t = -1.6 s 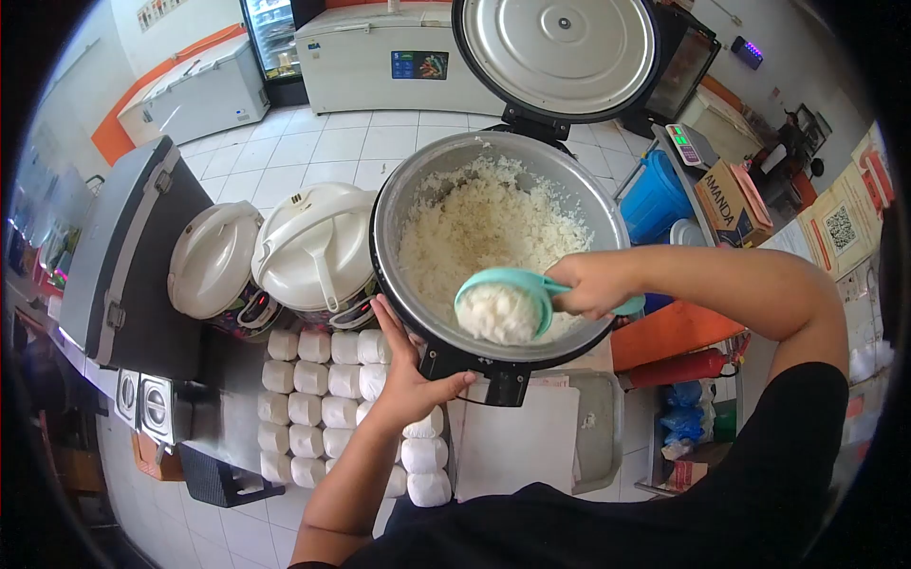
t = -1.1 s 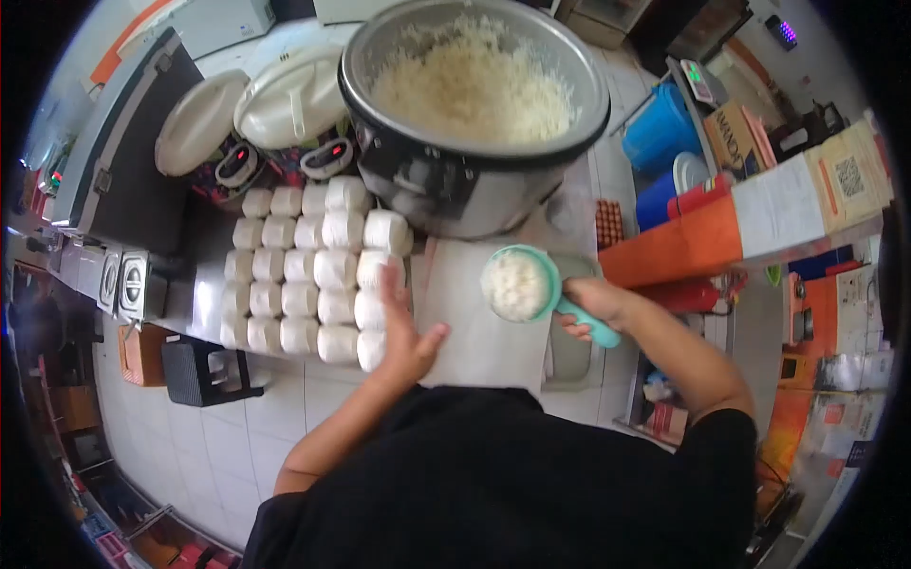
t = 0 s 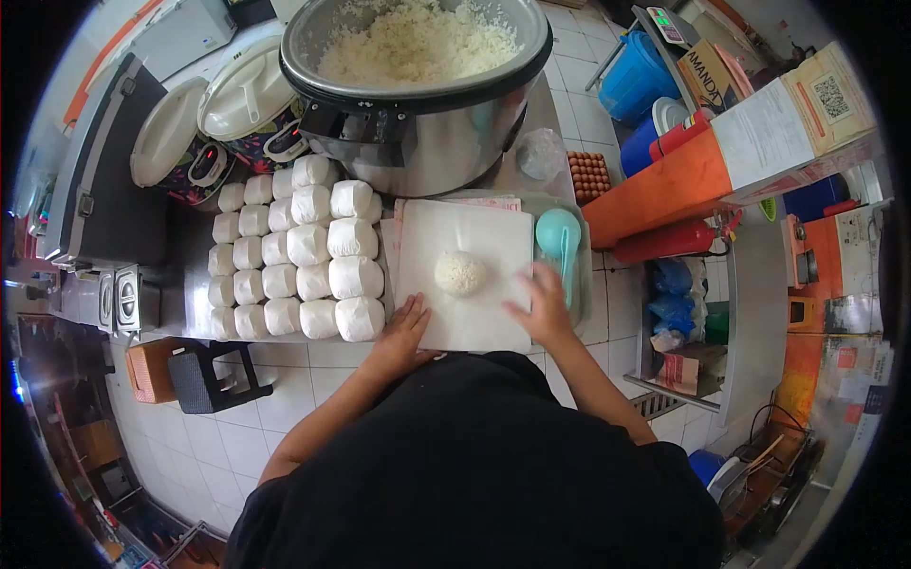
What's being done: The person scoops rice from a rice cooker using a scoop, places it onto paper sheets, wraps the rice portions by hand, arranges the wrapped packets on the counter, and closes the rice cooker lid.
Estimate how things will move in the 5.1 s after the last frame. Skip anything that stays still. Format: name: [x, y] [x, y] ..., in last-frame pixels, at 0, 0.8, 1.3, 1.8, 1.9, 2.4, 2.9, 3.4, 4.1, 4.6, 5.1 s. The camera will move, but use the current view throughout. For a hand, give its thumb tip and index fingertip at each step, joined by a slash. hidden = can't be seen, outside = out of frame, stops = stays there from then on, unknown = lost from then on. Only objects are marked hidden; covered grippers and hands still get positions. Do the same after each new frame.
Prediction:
white paper rice wrapper: [464, 277] [465, 263] [464, 272] [467, 281] [468, 282] [466, 304] [459, 304] [459, 298] [473, 300] [408, 312] [303, 285]
left hand: [436, 354]/[427, 310] [428, 306]/[428, 293] [421, 298]/[413, 293] [438, 254]/[441, 236] [432, 258]/[427, 255] [432, 328]/[433, 330] [436, 322]/[435, 321] [436, 308]/[430, 299] [466, 317]/[471, 297] [400, 323]/[387, 291] [269, 265]/[251, 236]
right hand: [506, 302]/[520, 276] [501, 306]/[508, 302] [492, 289]/[505, 293] [490, 274]/[489, 254] [493, 277]/[496, 261] [502, 312]/[503, 310] [491, 311]/[489, 306] [491, 297]/[493, 292] [486, 279]/[482, 279] [388, 338]/[394, 296] [282, 316]/[301, 270]

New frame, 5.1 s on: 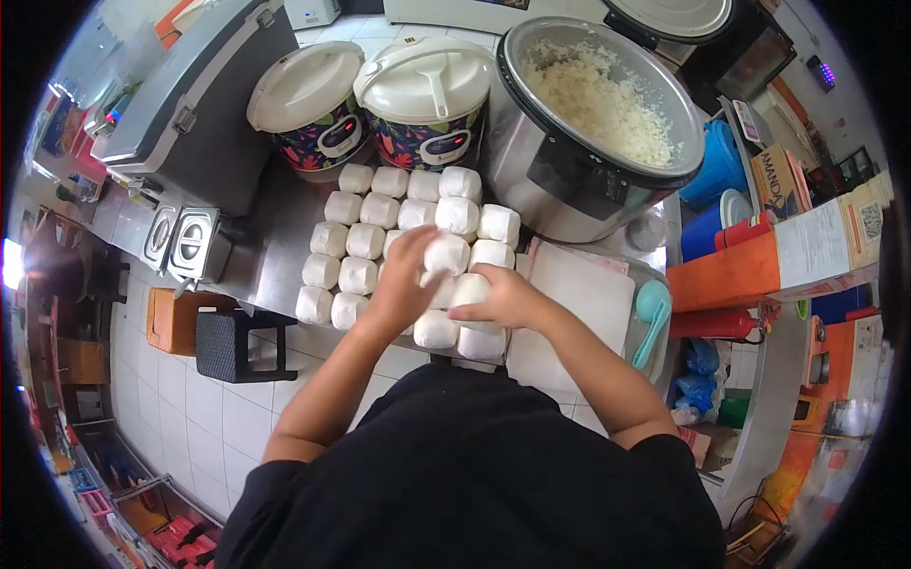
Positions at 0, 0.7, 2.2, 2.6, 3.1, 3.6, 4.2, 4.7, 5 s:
teal plastic rice scoop: [653, 303] [653, 303] [581, 141] [585, 144] [576, 112] [575, 155] [595, 133] [682, 180] [609, 295]
white paper rice wrapper: [468, 296] [435, 290] [428, 278] stops
round portion of white rice: hidden hidden hidden hidden hidden hidden [596, 131] [678, 177] [604, 298]
left hand: [444, 266]/[441, 233] [432, 269]/[425, 270] [590, 169]/[520, 93] [597, 163]/[513, 92] [591, 169]/[512, 92] [596, 167]/[507, 96] [594, 169]/[505, 90] [572, 224]/[507, 177] [579, 356]/[554, 303]
right hand: [453, 321]/[464, 280] [573, 311]/[587, 283] [613, 150]/[621, 153] [620, 147]/[637, 156] [619, 113]/[619, 110] [636, 173]/[634, 172] [640, 138]/[655, 149] [694, 187]/[686, 213] [634, 307]/[635, 324]

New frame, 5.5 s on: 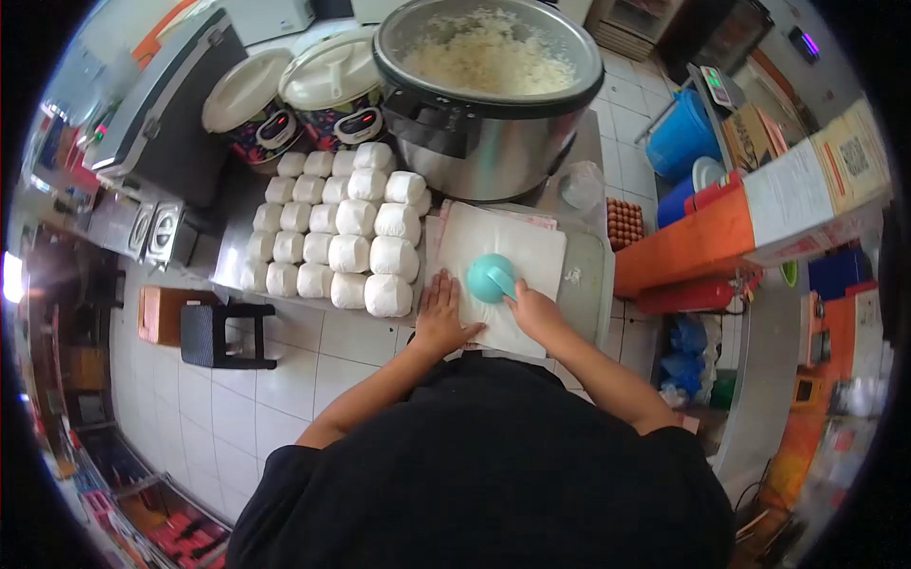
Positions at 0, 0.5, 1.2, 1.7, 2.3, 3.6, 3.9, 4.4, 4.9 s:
teal plastic rice scoop: [491, 279] [496, 273] [577, 273] stops
white paper rice wrapper: [498, 277] [498, 277] [498, 277] [493, 271] [496, 268] [489, 307] [484, 304] [485, 302] [488, 309]
left hand: [481, 326]/[450, 276] [479, 328]/[450, 280] [453, 351]/[450, 309] [450, 321]/[458, 304] [461, 284]/[450, 281] [463, 324]/[468, 321] [460, 305]/[460, 303] [463, 293]/[457, 279] [463, 315]/[462, 307]
right hand: [508, 298]/[522, 289] [507, 294]/[519, 287] [507, 345]/[511, 329] [520, 317]/[524, 317] [522, 279]/[527, 286] [513, 323]/[514, 320] [514, 314]/[512, 312] [510, 301]/[514, 287] [511, 307]/[514, 310]

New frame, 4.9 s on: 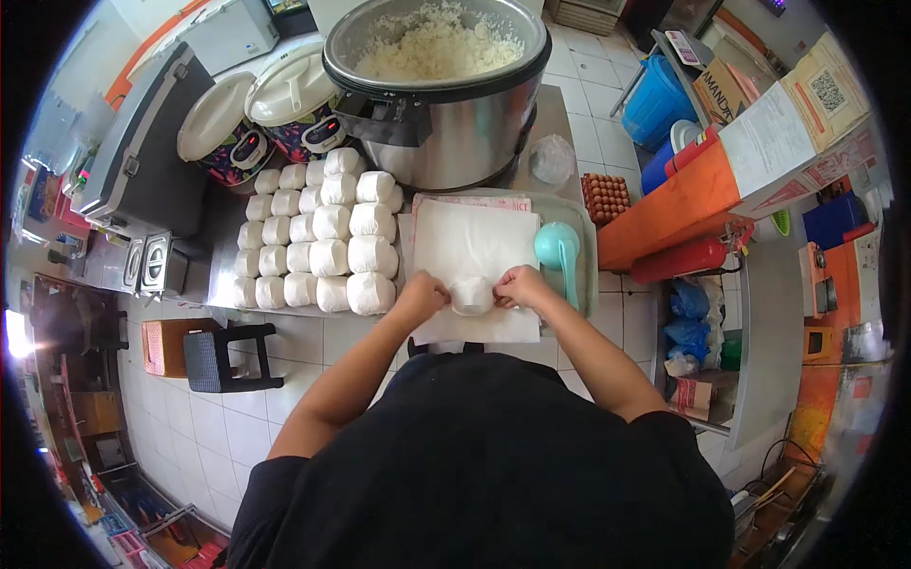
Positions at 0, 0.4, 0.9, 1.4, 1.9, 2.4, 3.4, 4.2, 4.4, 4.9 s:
teal plastic rice scoop: [558, 248] [558, 248] [558, 248] [558, 248] [558, 248] [558, 248] [602, 163] [412, 97] [402, 95] [418, 65]
white paper rice wrapper: [471, 294] [479, 293] [462, 286] [417, 315] [334, 297] [349, 294] [333, 298] stops
left hand: [446, 303]/[445, 295] [469, 305]/[476, 284] [457, 315]/[446, 300] [380, 322]/[368, 305] [305, 309]/[311, 297] [309, 294]/[320, 296] [265, 230]/[271, 225] [374, 110]/[329, 81] [375, 109]/[331, 82] [372, 93]/[332, 82]
right hand: [494, 290]/[498, 292] [496, 282]/[490, 279] [446, 297]/[458, 284] [377, 325]/[374, 313] [298, 304]/[305, 279] [324, 266]/[311, 252] [590, 183]/[620, 163] [442, 90]/[449, 90] [430, 92]/[450, 95] [445, 54]/[452, 60]

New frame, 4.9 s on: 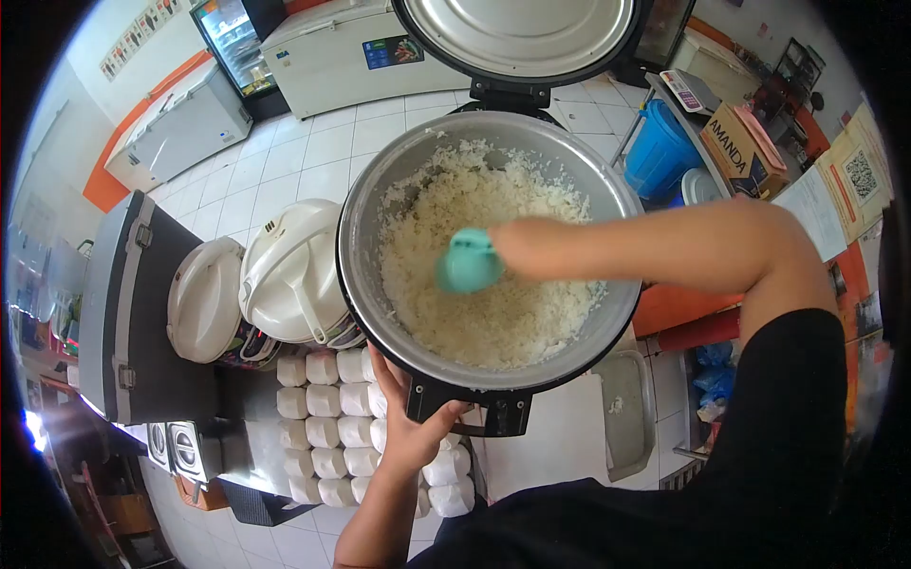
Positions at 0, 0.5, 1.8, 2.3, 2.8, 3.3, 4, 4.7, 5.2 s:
teal plastic rice scoop: [468, 263] [469, 288] [518, 325] [557, 430] [540, 440] [615, 401] stops
white paper rice wrapper: [545, 438] [545, 438] [545, 438] [545, 438] [545, 438] [545, 438] [543, 446] [537, 418] [538, 439]
round portion of white rice: hidden hidden [515, 342] [547, 437] [546, 443] [545, 448] [545, 448] hidden hidden
left hand: [460, 403]/[373, 338] [460, 405]/[372, 339] [455, 399]/[371, 339] [533, 488]/[493, 455] [531, 489]/[507, 458] [527, 516]/[520, 488] [529, 516]/[522, 495] [514, 434]/[505, 433] [511, 465]/[504, 449]
right hand: [506, 252]/[512, 254] [519, 274]/[535, 269] [582, 354]/[583, 357] [583, 438]/[583, 443] [563, 458]/[568, 439] [590, 469]/[599, 451] [567, 476]/[572, 468] [572, 418]/[578, 414] [562, 443]/[568, 428]

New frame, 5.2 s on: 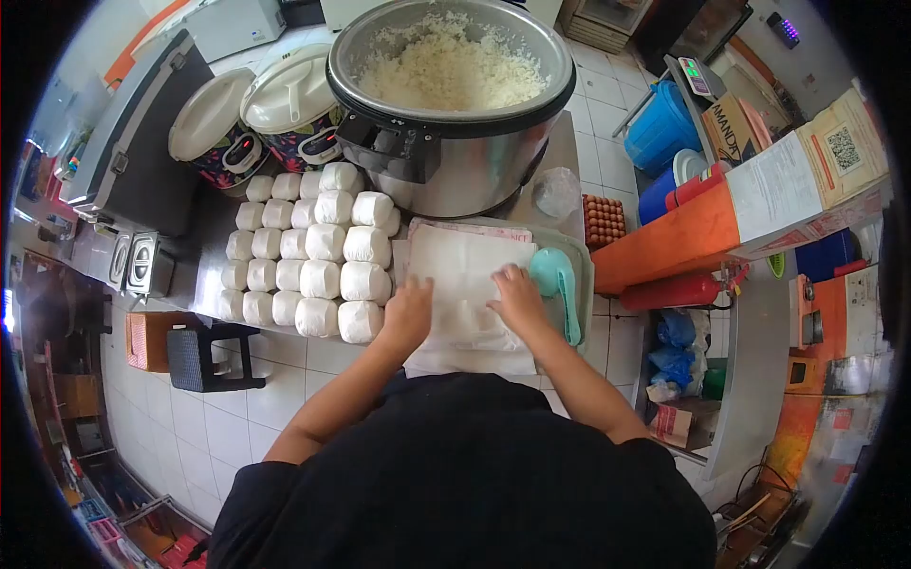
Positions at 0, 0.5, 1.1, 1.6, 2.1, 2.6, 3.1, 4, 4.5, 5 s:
teal plastic rice scoop: [551, 273] [551, 273] [551, 273] [551, 273] [551, 273] [551, 273] [551, 273] [551, 273] [551, 273] [593, 253]
white paper rice wrapper: [465, 296] [468, 322] [463, 323] [462, 322] [473, 321] [444, 319] [388, 354] [297, 188] [315, 184] [317, 183]
left hand: [430, 307]/[427, 286] [432, 313]/[436, 313] [437, 341]/[436, 335] [437, 325]/[433, 323] [457, 328]/[467, 312] [434, 343]/[442, 337] [361, 370]/[320, 330] [274, 177]/[283, 174] [302, 172]/[288, 167] [308, 171]/[296, 166]
right hand: [487, 297]/[496, 281] [501, 324]/[502, 319] [490, 341]/[487, 332] [491, 329]/[492, 320] [494, 314]/[494, 310] [429, 327]/[449, 321] [348, 368]/[348, 356] [335, 198]/[370, 170] [557, 301]/[579, 289] [584, 272]/[602, 257]

